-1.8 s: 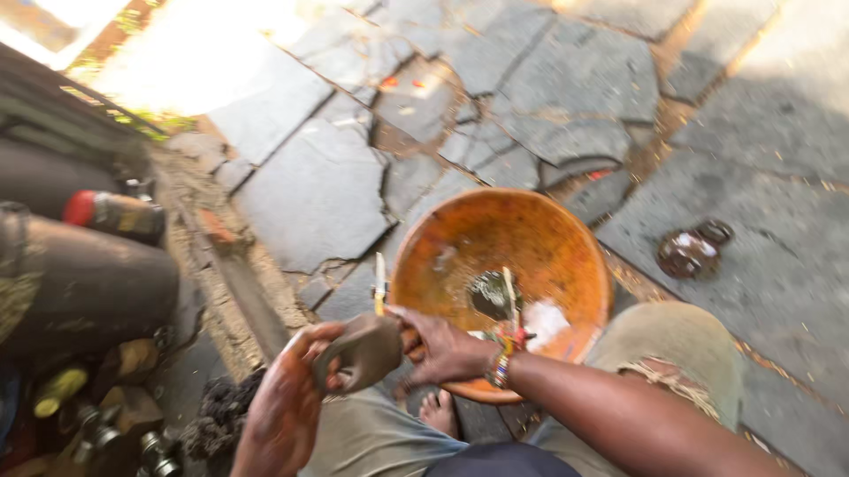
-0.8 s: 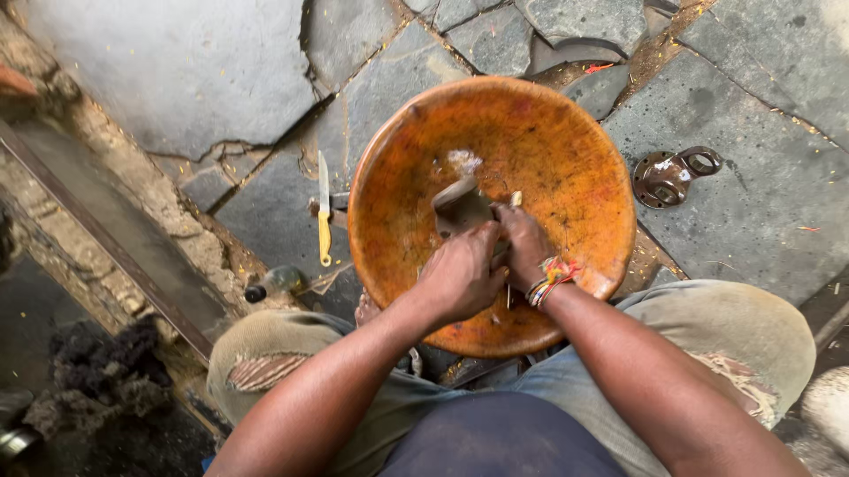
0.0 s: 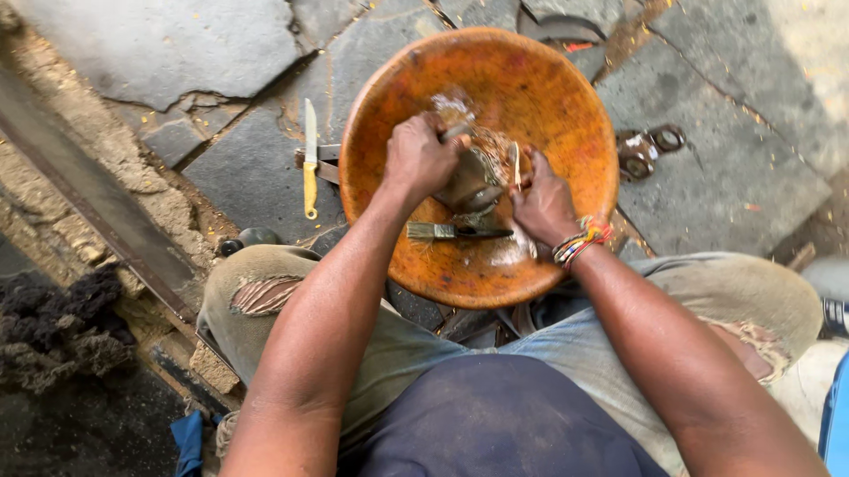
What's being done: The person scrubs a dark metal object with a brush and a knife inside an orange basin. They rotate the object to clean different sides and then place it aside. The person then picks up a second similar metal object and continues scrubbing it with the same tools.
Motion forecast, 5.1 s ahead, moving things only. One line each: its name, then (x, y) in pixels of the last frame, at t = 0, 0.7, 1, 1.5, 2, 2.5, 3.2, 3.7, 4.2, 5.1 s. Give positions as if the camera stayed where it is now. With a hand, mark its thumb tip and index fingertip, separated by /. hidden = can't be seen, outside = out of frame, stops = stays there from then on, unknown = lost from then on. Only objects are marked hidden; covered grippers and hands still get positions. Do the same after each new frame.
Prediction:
dark metal yoke: (464, 172) (472, 161) (468, 161) (468, 161) (472, 154) (471, 165) (472, 167) (467, 158) (492, 167) (501, 160)
toothbrush: (516, 172) (514, 192) (510, 196) (502, 188) (497, 186) (483, 212) (490, 195) (485, 197) (551, 178) hidden
left hand: (461, 135)/(441, 128) (461, 124)/(443, 124) (448, 123)/(438, 124) (448, 123)/(433, 131) (456, 121)/(436, 127) (459, 125)/(439, 131) (453, 130)/(437, 130) (437, 127)/(428, 126) (461, 144)/(449, 174) (479, 157)/(473, 175)
right hand: (514, 190)/(526, 151) (542, 211)/(531, 189) (532, 212)/(527, 186) (540, 207)/(512, 188) (521, 213)/(505, 195) (497, 219)/(486, 205) (517, 208)/(505, 200) (501, 202)/(485, 189) (573, 195)/(553, 169) (551, 207)/(539, 181)

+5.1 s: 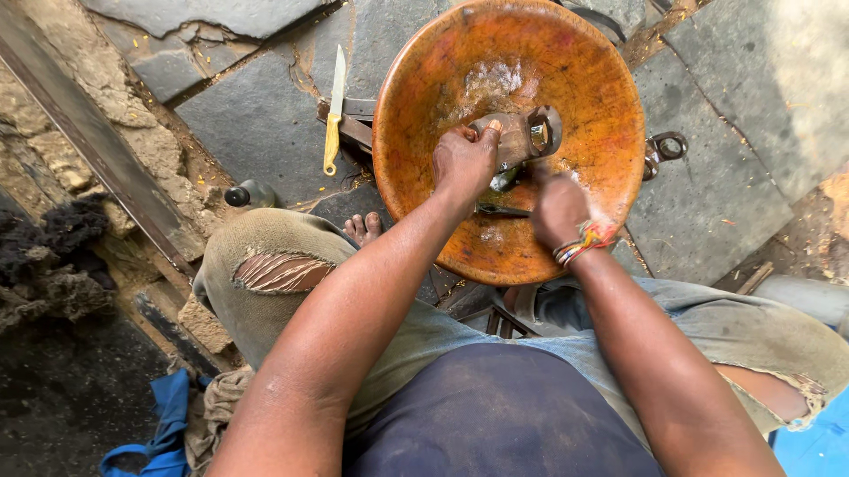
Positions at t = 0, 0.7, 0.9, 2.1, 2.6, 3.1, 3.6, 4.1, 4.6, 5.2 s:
dark metal yoke: (517, 136) (526, 134) (523, 138) (520, 140) (514, 145) (515, 136) (512, 143) (510, 147) (506, 151) (502, 148)
toothbrush: hidden (515, 171) (529, 163) (502, 207) (514, 165) (513, 168) (488, 166) (486, 168) (501, 157) (495, 141)
left hand: (496, 129)/(484, 149) (503, 127)/(484, 144) (497, 131)/(480, 146) (501, 131)/(477, 136) (494, 132)/(481, 145) (488, 124)/(480, 136) (485, 127)/(471, 144) (479, 135)/(458, 129) (481, 138)/(477, 142) (483, 133)/(479, 155)
right hand: (548, 195)/(540, 168) (527, 200)/(517, 174) (532, 196)/(522, 187) (517, 219)/(500, 200) (524, 194)/(512, 169) (529, 195)/(515, 165) (486, 179)/(478, 160) (501, 197)/(486, 165) (514, 177)/(501, 171) (522, 174)/(502, 154)

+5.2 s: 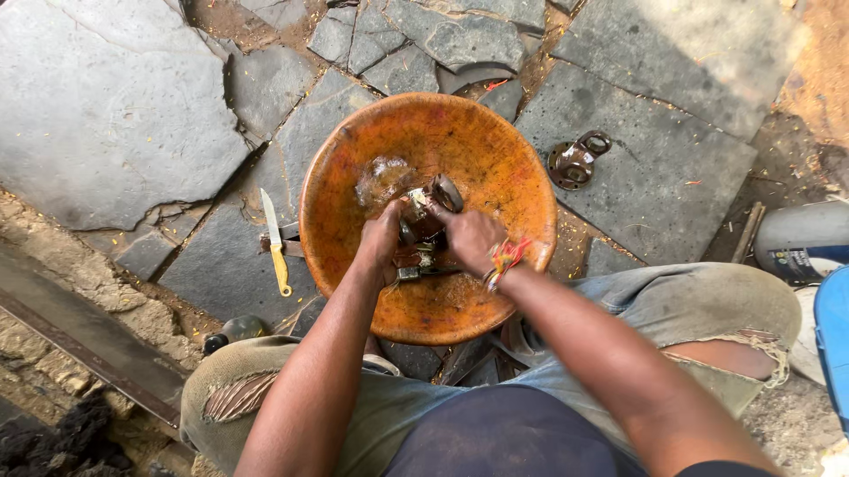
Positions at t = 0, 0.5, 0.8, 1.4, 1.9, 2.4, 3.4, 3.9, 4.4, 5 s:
toothbrush: (426, 201) (448, 212) (460, 219) (442, 233) (414, 227) (406, 221) (396, 238) (396, 206) (400, 229) (393, 204)
left hand: (403, 204)/(412, 221) (397, 190)/(385, 168) (408, 194)/(412, 169) (420, 225)/(424, 224) (389, 202)/(399, 204) (379, 184)/(398, 196) (366, 194)/(386, 200) (375, 195)/(390, 211) stops
right hand: (459, 220)/(438, 209) (469, 253)/(463, 245) (487, 242)/(478, 233) (463, 244)/(445, 228) (440, 248)/(425, 237) (425, 248)/(410, 229) (416, 258)/(397, 233) (416, 237)/(403, 219) (420, 254)/(397, 222) (420, 237)/(399, 215)

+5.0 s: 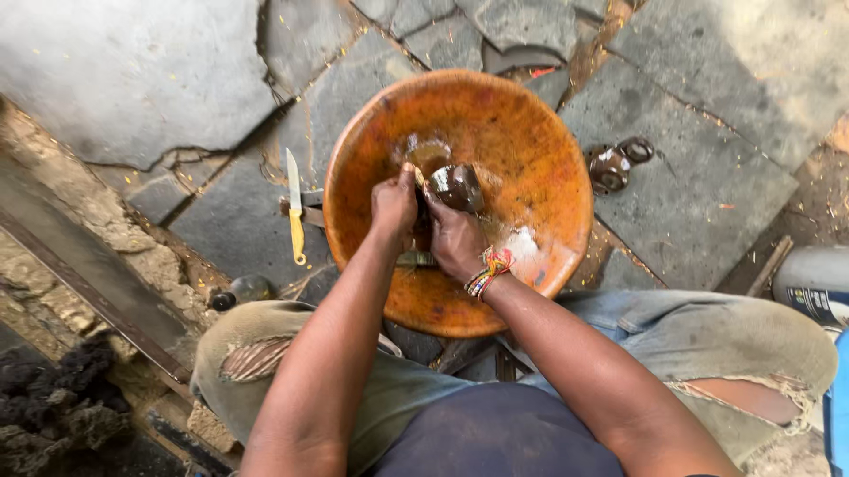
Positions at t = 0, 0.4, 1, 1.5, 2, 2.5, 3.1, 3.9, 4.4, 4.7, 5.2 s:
dark metal yoke: (451, 189) (455, 190) (454, 196) (455, 192) (452, 193) (466, 190) (463, 195) (472, 182) (452, 175) (461, 187) (461, 187)
toothbrush: (423, 186) (432, 186) (443, 223) (428, 195) (436, 223) (459, 216) (475, 241) (456, 193) (478, 241) (481, 233) (480, 231)
yellow-handled knife: (295, 207) (295, 207) (295, 207) (295, 207) (295, 207) (295, 207) (295, 207) (295, 207) (295, 207) (295, 207) (266, 179)
left hand: (408, 169)/(420, 186) (415, 169)/(421, 191) (415, 174)/(425, 189) (412, 171)/(424, 187) (413, 166)/(425, 179) (439, 167)/(438, 181) (441, 170)/(441, 180) (445, 171)/(437, 167) (437, 182)/(434, 177) (370, 170)/(373, 172) (287, 200)/(287, 202)
right hand: (447, 222)/(428, 197) (444, 216)/(433, 193) (454, 253)/(447, 231) (446, 229)/(435, 208) (457, 257)/(444, 243) (468, 240)/(454, 217) (490, 260)/(473, 244) (474, 216)/(464, 193) (492, 251)/(482, 237) (484, 244)/(487, 215) (483, 234)/(484, 216)

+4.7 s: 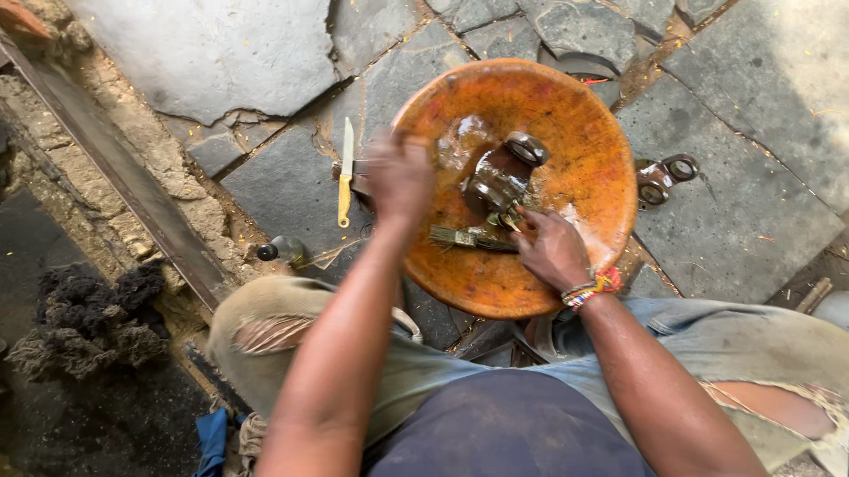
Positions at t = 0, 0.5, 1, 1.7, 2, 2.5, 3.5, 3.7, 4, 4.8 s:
dark metal yoke: (503, 174) (503, 174) (503, 174) (504, 170) (503, 164) (504, 160) (508, 160) stops
toothbrush: (513, 225) (513, 222) (533, 249) stops
yellow-handled knife: (345, 174) (315, 142) (561, 199) (561, 188) (544, 175) (529, 175) (532, 185) (547, 206) (544, 197) (538, 158)
left hand: (414, 148)/(416, 151) (329, 166)/(327, 169) (511, 218)/(475, 189) (500, 204)/(478, 152) (497, 196)/(473, 149) (502, 188)/(468, 135) (498, 188)/(471, 138) (495, 185)/(470, 136) (501, 187)/(480, 148) (502, 184)/(483, 137)
right hand: (514, 236)/(521, 209) (516, 226)/(519, 208) (562, 200)/(554, 203) (563, 217)/(564, 176) (548, 212)/(543, 170) (540, 221)/(533, 193) (546, 211)/(526, 186) (559, 221)/(544, 202) (558, 202)/(533, 189) (551, 171)/(537, 148)

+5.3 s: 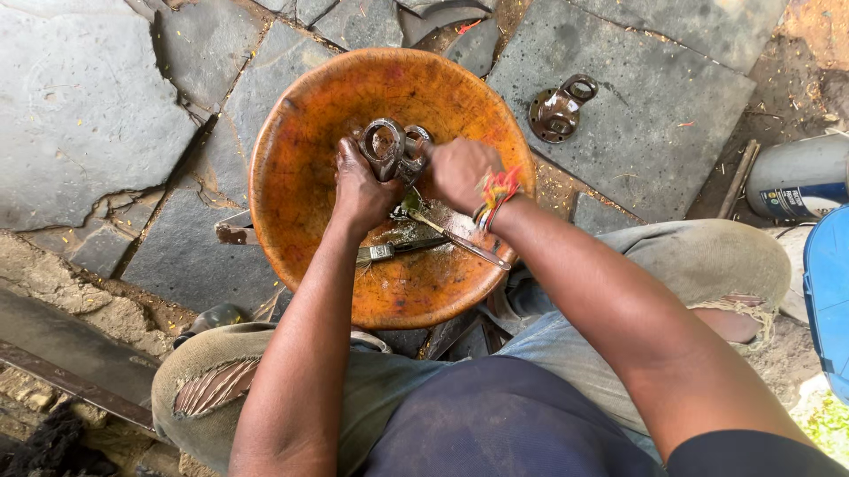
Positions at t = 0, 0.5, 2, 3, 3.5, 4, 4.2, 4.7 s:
yellow-handled knife: (422, 160) (425, 174) (433, 136) (415, 166) (421, 170) (428, 173) (433, 178) (448, 149)
left hand: (395, 186)/(362, 150) (401, 184)/(362, 152) (402, 177)/(366, 144) (399, 182)/(353, 139) (409, 175)/(368, 145) (403, 183)/(367, 148) stops
right hand: (439, 150)/(435, 145) (456, 187)/(443, 183) (458, 158)/(437, 141) (432, 164)/(432, 176) (424, 173)/(430, 190) (454, 181)/(424, 170) (454, 188)/(431, 173) (468, 169)/(455, 163)

